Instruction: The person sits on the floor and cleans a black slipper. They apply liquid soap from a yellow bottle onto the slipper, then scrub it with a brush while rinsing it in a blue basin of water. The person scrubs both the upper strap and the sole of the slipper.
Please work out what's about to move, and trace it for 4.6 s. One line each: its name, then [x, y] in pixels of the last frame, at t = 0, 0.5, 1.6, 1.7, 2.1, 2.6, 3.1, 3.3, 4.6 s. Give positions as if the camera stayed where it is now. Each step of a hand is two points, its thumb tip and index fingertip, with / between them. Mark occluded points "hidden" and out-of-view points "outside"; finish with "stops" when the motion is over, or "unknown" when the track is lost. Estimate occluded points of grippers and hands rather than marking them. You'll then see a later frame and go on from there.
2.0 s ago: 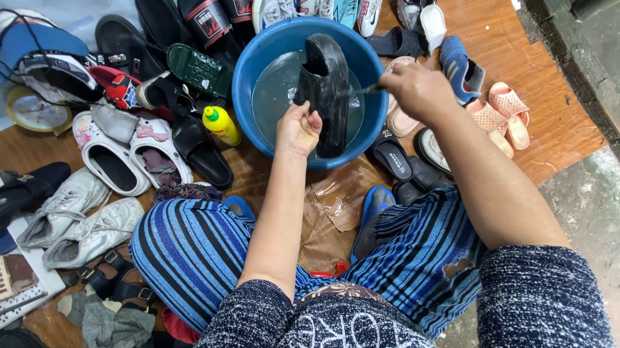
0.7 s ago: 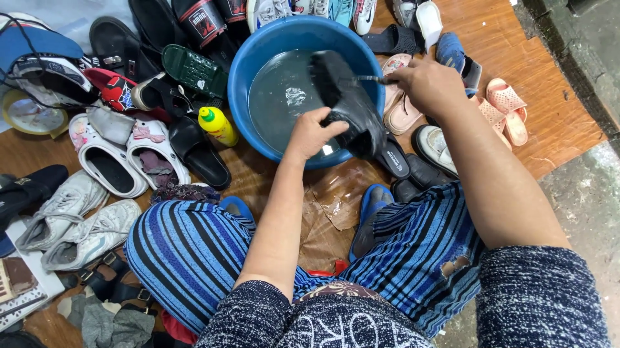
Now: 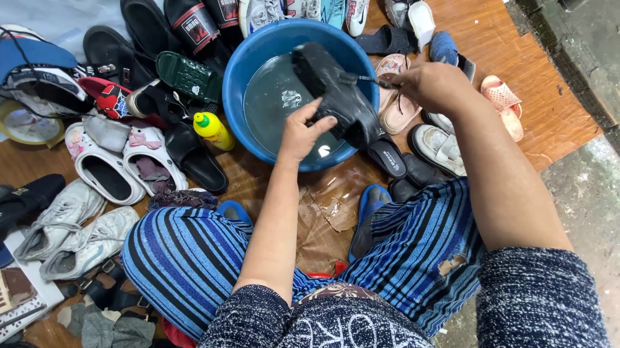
black slide slipper: [336, 95] [363, 114] [346, 100] [345, 98] [362, 92] [344, 72] [321, 72] [327, 69] [340, 77]
small scrubbing toothbrush: [370, 79] [376, 56] [335, 89] [329, 92] [341, 71] [337, 75] [356, 95] [376, 73] [379, 65]
left hand: [338, 124]/[328, 107] [351, 145]/[347, 130] [346, 137]/[333, 125] [345, 136]/[333, 124] [336, 117]/[324, 115] [326, 114]/[322, 119] [311, 114]/[314, 111] [309, 113]/[313, 110] [316, 114]/[320, 115]
right hand: [403, 91]/[397, 85] [405, 71]/[401, 64] [361, 117]/[356, 102] [357, 120]/[351, 110] [362, 103]/[359, 91] [357, 101]/[357, 86] [381, 101]/[368, 92] [393, 85]/[382, 74] [392, 75]/[389, 68]

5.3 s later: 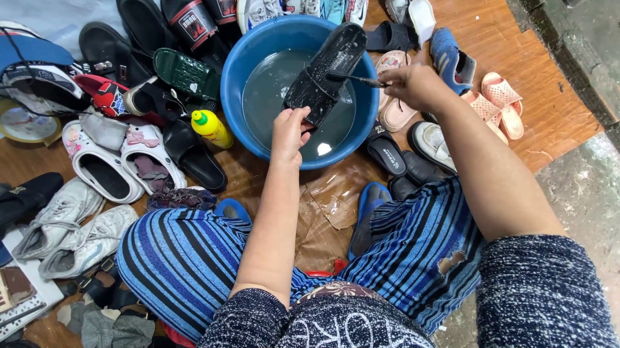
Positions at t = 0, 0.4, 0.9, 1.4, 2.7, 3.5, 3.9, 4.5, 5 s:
black slide slipper: [325, 74] [321, 76] [318, 75] [306, 74] [307, 83] [306, 79] [304, 76] [287, 76] [294, 77]
small scrubbing toothbrush: [358, 80] [381, 68] [377, 51] [355, 55] [355, 61] [365, 59] [363, 60] [312, 96] [325, 80]
left hand: [305, 110]/[308, 112] [303, 109]/[305, 112] [303, 110]/[305, 114] [296, 110]/[293, 116] [310, 109]/[305, 110] [302, 107]/[299, 114] [297, 106]/[295, 113] [291, 107]/[288, 109] [302, 117]/[294, 102]
right hand: [390, 87]/[382, 78] [400, 82]/[395, 73] [397, 68]/[398, 60] [376, 76]/[375, 65] [368, 87]/[367, 76] [373, 82]/[375, 74] [368, 85]/[370, 75] [339, 115]/[338, 106] [344, 107]/[343, 95]

